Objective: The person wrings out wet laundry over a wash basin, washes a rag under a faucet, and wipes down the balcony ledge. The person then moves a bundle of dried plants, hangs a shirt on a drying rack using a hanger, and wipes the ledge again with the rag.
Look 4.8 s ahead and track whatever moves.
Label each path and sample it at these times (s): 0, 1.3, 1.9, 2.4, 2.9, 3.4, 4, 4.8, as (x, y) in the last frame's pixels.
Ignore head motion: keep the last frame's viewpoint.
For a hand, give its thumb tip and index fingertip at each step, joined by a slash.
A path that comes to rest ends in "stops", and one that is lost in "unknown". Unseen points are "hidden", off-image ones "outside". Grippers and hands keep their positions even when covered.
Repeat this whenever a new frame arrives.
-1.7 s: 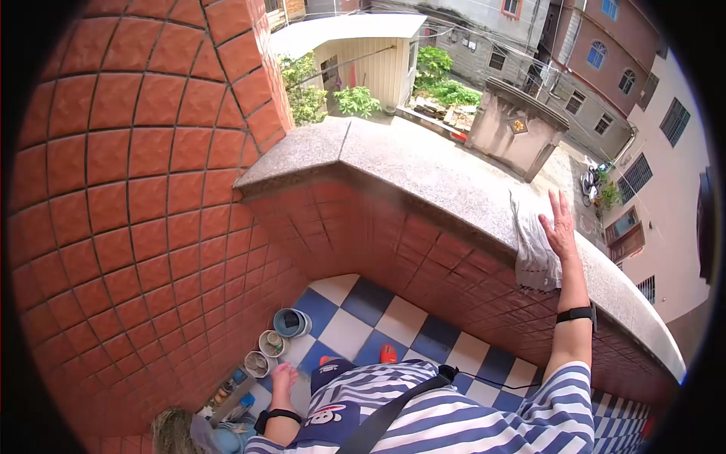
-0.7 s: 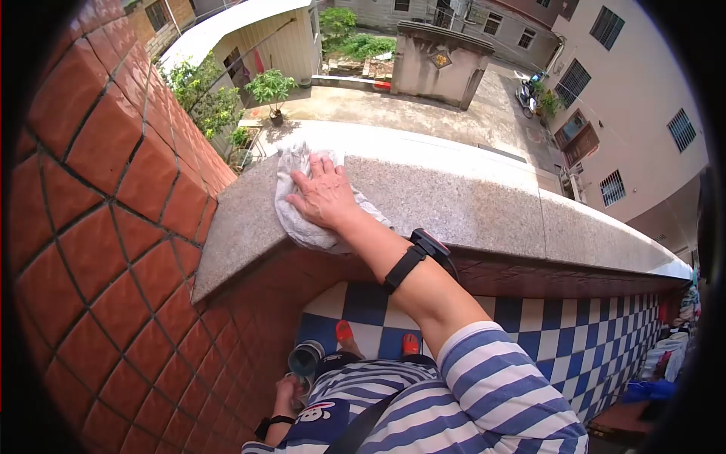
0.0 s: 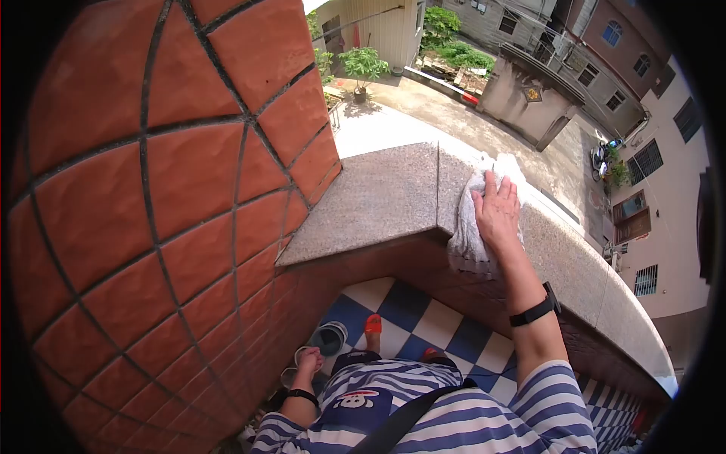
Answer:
grey-white rag: (481, 218) (364, 186) (360, 213) (377, 209) (548, 248) (425, 208) (539, 276) (488, 223)
left hand: (319, 349)/(320, 345) (334, 299)/(317, 284) (332, 316)/(337, 307) (387, 303)/(394, 298) (369, 321)/(376, 317) (400, 296)/(408, 292) (482, 249)/(495, 240) (519, 210)/(500, 173)
right hand: (477, 192)/(492, 173) (400, 188)/(399, 141) (310, 212)/(339, 156) (368, 176)/(372, 147) (579, 245)/(578, 234) (412, 194)/(400, 179) (572, 253)/(570, 238) (479, 255)/(494, 228)

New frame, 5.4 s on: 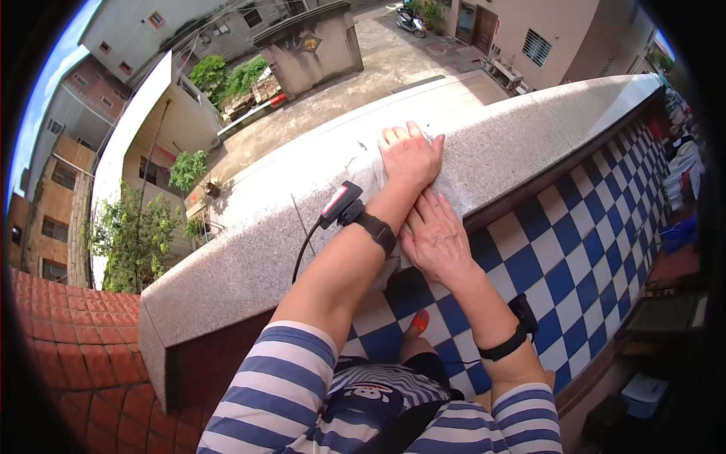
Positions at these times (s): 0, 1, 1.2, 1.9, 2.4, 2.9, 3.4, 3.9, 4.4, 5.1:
grey-white rag: (408, 199) (367, 204) (497, 155) (469, 152) (578, 127) (595, 113) (572, 111) (610, 109) (621, 100) (610, 92)
left hand: (437, 137)/(407, 128) (408, 155)/(387, 131) (535, 112)/(518, 89) (513, 119)/(500, 99) (602, 91)/(595, 76) (617, 94)/(611, 80) (599, 96)/(591, 81) (628, 85)/(623, 74) (636, 86)/(632, 77) (627, 86)/(622, 76)
right hand: (401, 232)/(403, 198) (431, 213)/(425, 178) (553, 150)/(547, 129) (552, 169)/(543, 134) (615, 112)/(611, 99) (622, 110)/(622, 99) (625, 120)/(619, 107) (638, 99)/(635, 91) (641, 96)/(639, 90) (644, 102)/(640, 93)

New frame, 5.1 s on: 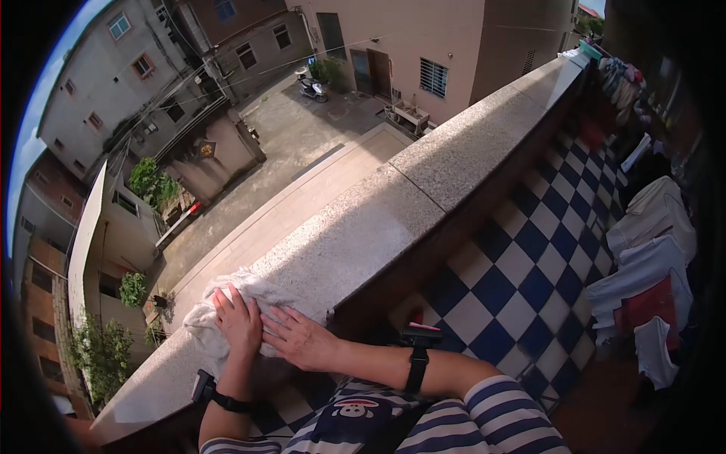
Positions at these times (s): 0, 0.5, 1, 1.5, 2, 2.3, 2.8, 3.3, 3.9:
grey-white rag: (244, 312) (445, 191) (447, 163) (433, 156) (443, 154) stops
left hand: (251, 300)/(229, 283) (469, 130)/(454, 110) (476, 122)/(464, 106) (567, 132)/(553, 124) (599, 180)/(595, 184) (598, 185)/(598, 183) (602, 187)/(600, 182) (605, 188)/(611, 176) (602, 183)/(609, 171)
right hand: (278, 351)/(263, 328) (480, 161)/(474, 145) (486, 150)/(485, 133) (481, 154)/(474, 134) (501, 185)/(495, 168) (508, 182)/(504, 171) (511, 167)/(508, 171) (530, 157)/(529, 151) (528, 132)/(529, 141)

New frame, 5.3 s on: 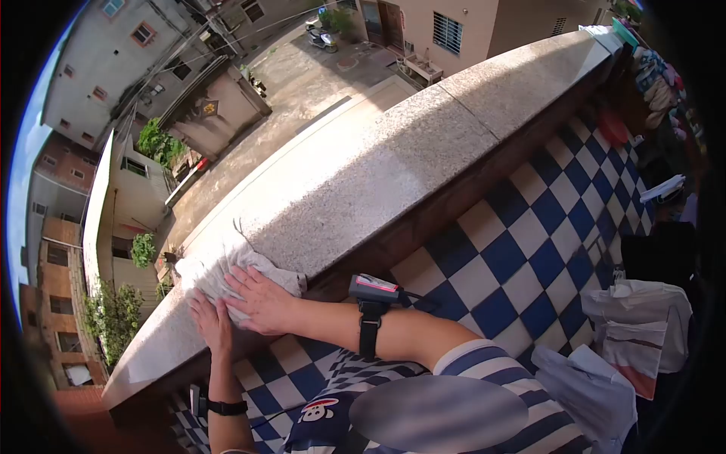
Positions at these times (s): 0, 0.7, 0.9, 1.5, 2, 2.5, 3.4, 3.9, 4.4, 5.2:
grey-white rag: (238, 281) (486, 117) (499, 112) (390, 163) (521, 90) (564, 66) (565, 63) (567, 60) (567, 60) hidden
pale blue shirt: (604, 40) (604, 40) (604, 40) (604, 40) (604, 40) (604, 40) (605, 39) hidden (695, 169) (681, 236)
left hand: (219, 302)/(200, 288) (498, 75)/(477, 54) (510, 74)/(492, 53) (403, 178)/(373, 159) (532, 60)/(518, 43) (578, 51)/(569, 37) (579, 51)/(571, 38) (609, 47)/(610, 38) (659, 117)/(660, 120) (686, 196)/(685, 203)
right hand: (243, 322)/(228, 289) (509, 101)/(504, 77) (520, 98)/(515, 76) (457, 170)/(435, 137) (554, 67)/(545, 51) (586, 61)/(584, 50) (584, 25)/(583, 27) unknown

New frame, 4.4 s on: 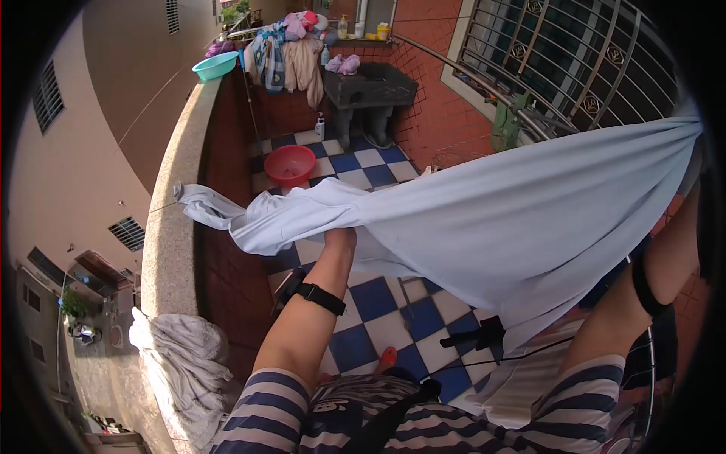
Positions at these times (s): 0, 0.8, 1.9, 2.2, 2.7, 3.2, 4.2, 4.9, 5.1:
pale blue shirt: (476, 221) (522, 329) outside hidden hidden hidden hidden hidden hidden
left hand: (325, 194)/(329, 186) (490, 283)/(489, 266) outside outside unknown

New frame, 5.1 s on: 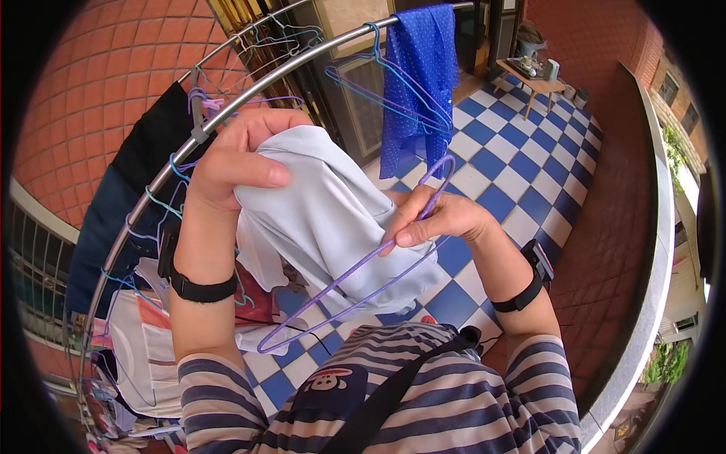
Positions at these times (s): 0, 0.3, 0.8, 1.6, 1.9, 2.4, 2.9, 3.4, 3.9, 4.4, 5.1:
pale blue shirt: (335, 221) (346, 230) (373, 201) (460, 140) (425, 140) (362, 147) (350, 191) (398, 219) (406, 181) (397, 152) (315, 157)
purple clothes hanger: (369, 261) (392, 245) (477, 164) (565, 132) (530, 108) (476, 107) (386, 99) (348, 193) (389, 113) (363, 91) (301, 91)
left hand: (277, 173)/(316, 145) (245, 182)/(266, 156) (321, 172)/(319, 156) (476, 62)/(457, 47) (435, 19)/(425, 17) (343, 8)/(336, 5) (252, 75)/(256, 70) (257, 161)/(257, 151) (338, 126)/(333, 124) (295, 111)/(296, 103) (304, 109)/(292, 99)
right hand: (402, 238)/(385, 238) (453, 193)/(432, 197) (475, 124)/(482, 131) (533, 59)/(532, 77) (655, 140)/(651, 120) (442, 183)/(425, 179) (455, 193)/(431, 198) (485, 166)/(485, 165) (420, 218)/(422, 136) (502, 50)/(505, 20) (354, 105)/(367, 101)

